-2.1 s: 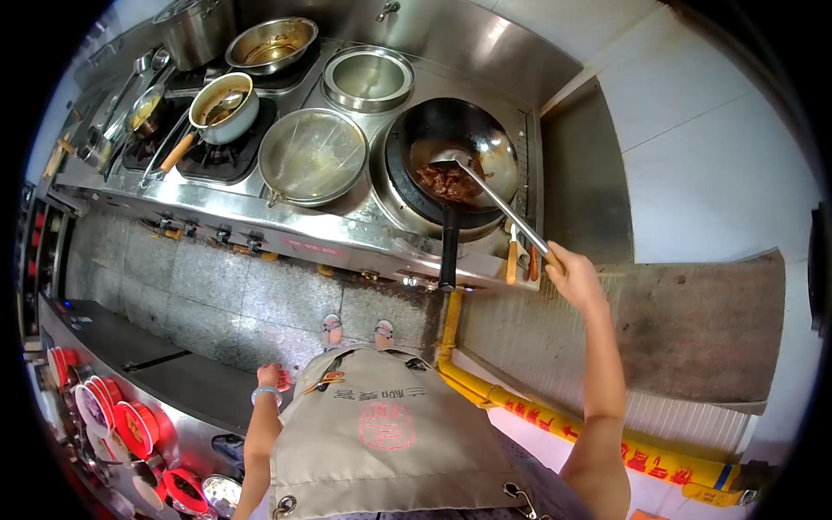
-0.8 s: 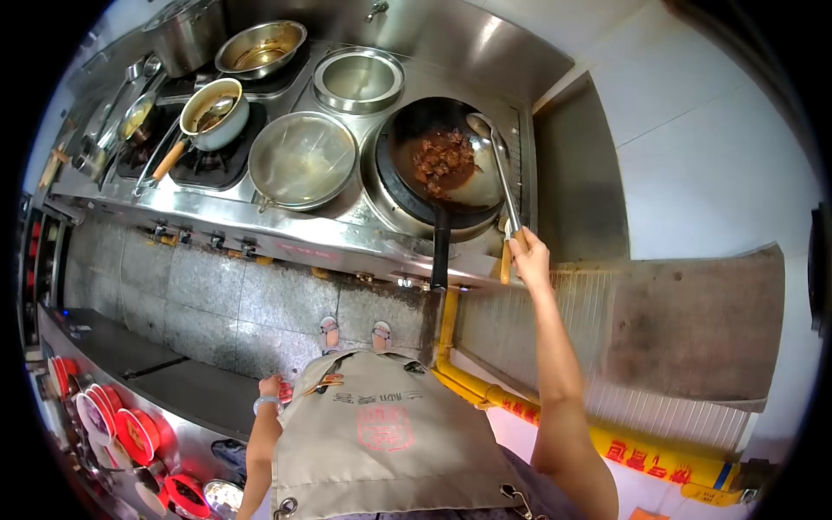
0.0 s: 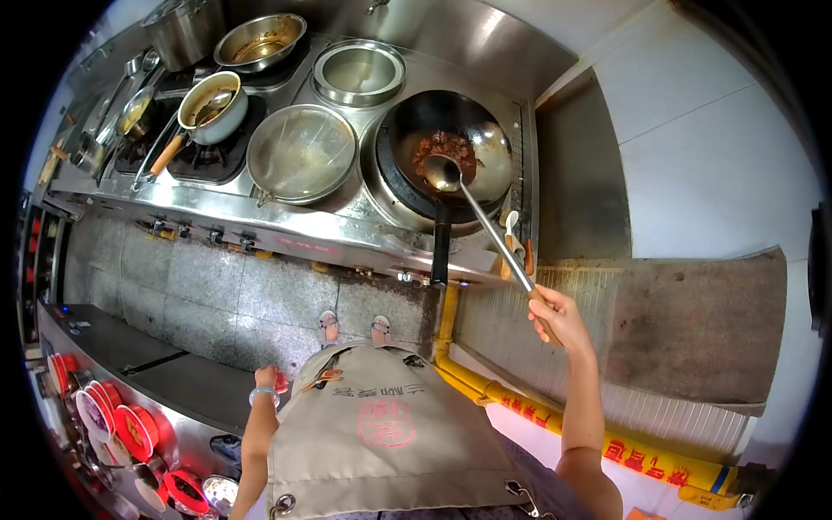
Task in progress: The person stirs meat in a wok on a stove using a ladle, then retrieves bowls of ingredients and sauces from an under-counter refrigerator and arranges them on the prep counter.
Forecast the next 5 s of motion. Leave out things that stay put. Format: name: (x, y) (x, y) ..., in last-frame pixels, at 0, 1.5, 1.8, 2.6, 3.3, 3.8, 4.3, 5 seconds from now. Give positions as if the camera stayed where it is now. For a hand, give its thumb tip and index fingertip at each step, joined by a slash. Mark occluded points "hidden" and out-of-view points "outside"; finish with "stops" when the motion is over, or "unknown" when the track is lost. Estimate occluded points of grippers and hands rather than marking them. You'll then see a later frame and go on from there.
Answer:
long steel ladle: (490, 233) (479, 177) (472, 199) (472, 202) hidden hidden hidden hidden
browned meat pieces: (445, 151) (429, 162) (429, 162) (429, 162) (429, 162) hidden hidden hidden
steel refrigerator door: (198, 387) (198, 387) (198, 387) (198, 387) (198, 387) hidden hidden (193, 337)
left hand: (274, 363)/(279, 366) (287, 366)/(292, 370) (370, 280)/(367, 285) (312, 301)/(312, 305) (248, 428)/(245, 423) (214, 445)/(198, 444) (209, 447)/(205, 453) (185, 387)/(189, 381)
right hand: (532, 298)/(532, 281) (500, 239)/(503, 231) (484, 259)/(491, 252) (555, 386)/(536, 409) (207, 343)/(222, 347) (135, 361)/(138, 360) (110, 387)/(123, 393) (146, 298)/(140, 274)

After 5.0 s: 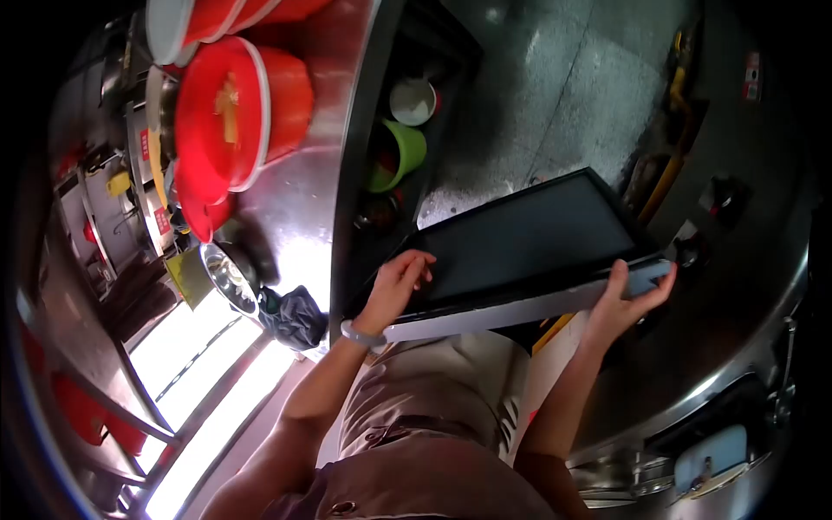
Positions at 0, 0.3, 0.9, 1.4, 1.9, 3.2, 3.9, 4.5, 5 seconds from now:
steel refrigerator door: (514, 253) (529, 276) hidden hidden (532, 288) (531, 280) (522, 283) stops
steel bowl of chopped chilies: hidden hidden (376, 212) (369, 214) (381, 225) (330, 269) (363, 317) (424, 313) (422, 308)
left hand: (422, 258)/(433, 261) (431, 233)/(436, 234) (388, 222)/(393, 215) (385, 226)/(388, 218) (386, 249)/(390, 246) (390, 283)/(398, 283) (376, 307)/(378, 292) (406, 301)/(405, 290) (398, 298)/(396, 288)
right hand: (619, 260)/(667, 263) (642, 305)/(673, 311) unknown

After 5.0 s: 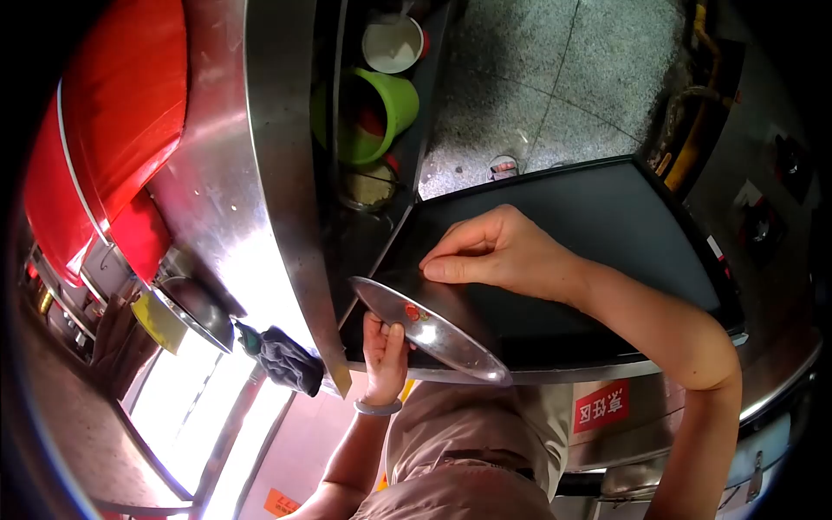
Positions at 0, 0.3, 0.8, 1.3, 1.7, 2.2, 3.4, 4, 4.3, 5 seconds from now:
steel bowl of chopped chilies: (433, 328) (437, 330) (443, 349) (420, 333) (420, 332) (419, 333) (428, 310) (445, 250) (422, 228) (427, 111)
steel bowl full of minced garlic with spoon: (367, 186) (367, 186) (367, 186) (367, 186) (361, 188) (366, 182) (423, 183) (588, 106) (631, 88) (668, 101)
red tub of green and red pepper chunks: (389, 165) (389, 165) (389, 165) (389, 165) (391, 167) (391, 163) (440, 153) hidden hidden hidden
left hand: (398, 321)/(393, 305) (402, 323)/(397, 310) (402, 333)/(395, 315) (395, 325)/(389, 311) (396, 321)/(389, 305) (396, 321)/(390, 307) (400, 318)/(394, 306) (399, 317)/(397, 304) (401, 293)/(401, 280) (434, 153)/(428, 150)
right hand: (438, 269)/(430, 266) (455, 251)/(446, 257) (420, 175)/(415, 174) (381, 169)/(382, 170) (371, 191)/(367, 183) (394, 174)/(392, 164) (455, 172)/(456, 163) (626, 149)/(624, 146) (670, 159)/(664, 149) (692, 170)/(684, 157)

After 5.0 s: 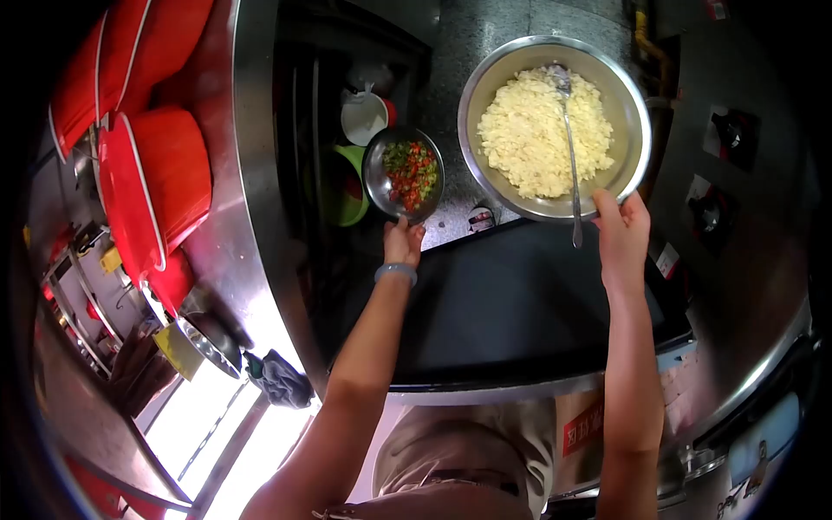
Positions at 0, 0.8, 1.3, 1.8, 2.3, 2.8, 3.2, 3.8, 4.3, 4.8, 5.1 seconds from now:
steel bowl of chopped chilies: (403, 174) (324, 185) (303, 171) (270, 180) hidden hidden hidden hidden hidden hidden hidden
steel bowl full of minced garlic with spoon: (554, 129) (551, 125) (550, 123) (569, 133) (597, 128) (475, 218) (296, 407) (278, 384) (237, 361) (234, 320) (230, 305)
red tub of green and red pepper chunks: hidden hidden hidden (528, 104) (549, 109) (432, 152) (327, 326) hidden hidden hidden hidden
red tub with white contents: (367, 118) (367, 118) (367, 118) (362, 126) (401, 146) (265, 367) (245, 381) (179, 328) (193, 309) hidden hidden
left hand: (403, 211)/(399, 209) (337, 222)/(334, 220) (303, 202)/(312, 192) (369, 138)/(387, 136) (415, 172)/(422, 164) (290, 364)/(296, 356) (269, 379)/(276, 373) (191, 329)/(192, 322) (194, 314)/(200, 307) (201, 343)/(206, 341) (243, 354)/(242, 342)
right hand: (598, 181)/(591, 172) (593, 185)/(590, 175) (597, 185)/(594, 175) (605, 195)/(606, 183) (623, 193)/(624, 182) (572, 297)/(578, 279) (397, 429)/(401, 421) (348, 409)/(349, 397) (280, 367)/(288, 362) (263, 310)/(271, 301) (256, 292)/(267, 283)

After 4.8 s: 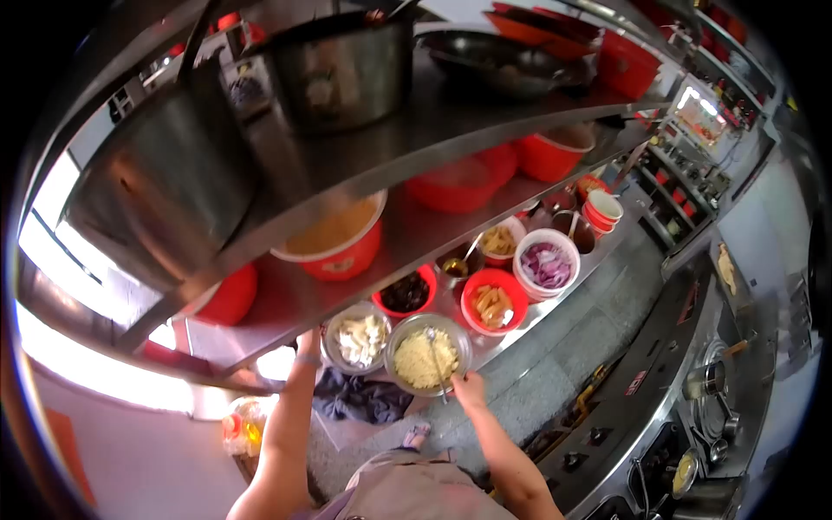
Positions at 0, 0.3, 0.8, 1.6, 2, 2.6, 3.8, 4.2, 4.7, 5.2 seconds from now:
steel bowl full of minced garlic with spoon: (428, 354) (422, 342) (421, 344) (421, 344) (422, 343) (412, 338) (585, 342) (632, 113) (535, 71) hidden
steel bowl with a little minced garlic and spoon: (494, 62) (494, 62) (494, 62) (494, 62) (494, 61) (651, 268) hidden (539, 337) (532, 334) (539, 340)
left hand: (315, 306)/(320, 311) (365, 367)/(367, 360) (388, 369)/(390, 366) (397, 369)/(392, 368) (397, 368)/(394, 365) (382, 361)/(379, 361) (516, 349)/(507, 338) (564, 91)/(554, 95) (487, 41)/(479, 46) (526, 217)/(503, 242)
right hand: (454, 372)/(454, 373) (448, 359)/(448, 362) (450, 363)/(452, 351) (607, 144)/(591, 153) (576, 57)/(564, 67) (715, 285)/(705, 280) (556, 379)/(548, 387) (576, 348)/(569, 358) (571, 339)/(566, 351) (575, 348)/(567, 355)

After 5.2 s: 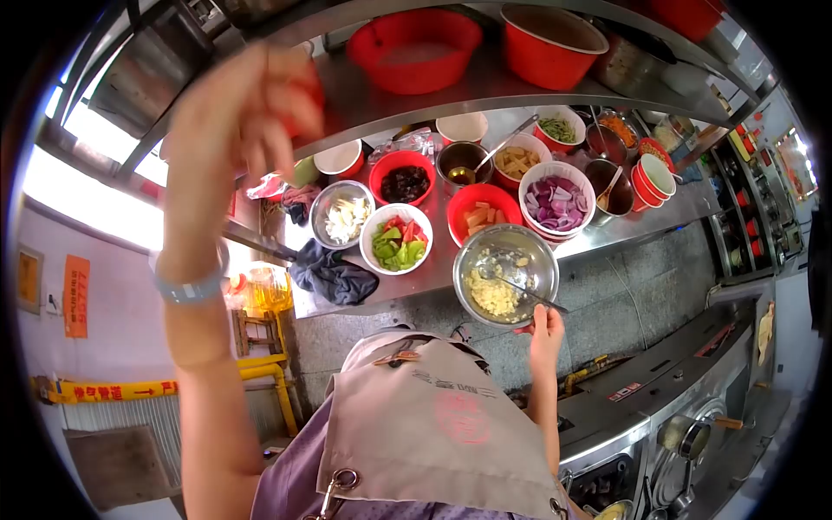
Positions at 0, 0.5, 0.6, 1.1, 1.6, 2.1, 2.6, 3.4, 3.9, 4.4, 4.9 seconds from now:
steel refrigerator door: hidden hidden hidden hidden hidden hidden hidden hidden (446, 306) (476, 302) (457, 383)
red tub of green and red pepper chunks: (397, 239) (397, 239) (385, 236) (356, 229) (318, 210) (308, 222) (322, 285) (331, 276) stops
steel bowl with a little minced garlic and spoon: (506, 274) (459, 276) (451, 282) (423, 300) (407, 246) stops
left hand: (268, 57)/(305, 89) (353, 266)/(352, 261) (367, 258)/(368, 256) (339, 244)/(345, 241) (303, 228)/(307, 220) (290, 239)/(296, 238) (300, 286)/(307, 288) (309, 273)/(312, 275) (309, 282)/(314, 279) (417, 329)/(422, 313) (456, 330)/(447, 339)
right hand: (541, 302)/(530, 307) (494, 303)/(484, 309) (483, 310)/(473, 316) (440, 331)/(433, 335) (412, 275)/(412, 280) (398, 346)/(402, 343) (376, 376)/(367, 382) (367, 368)/(361, 370) (500, 323)/(486, 321) (546, 285)/(540, 283) (492, 432)/(497, 439)

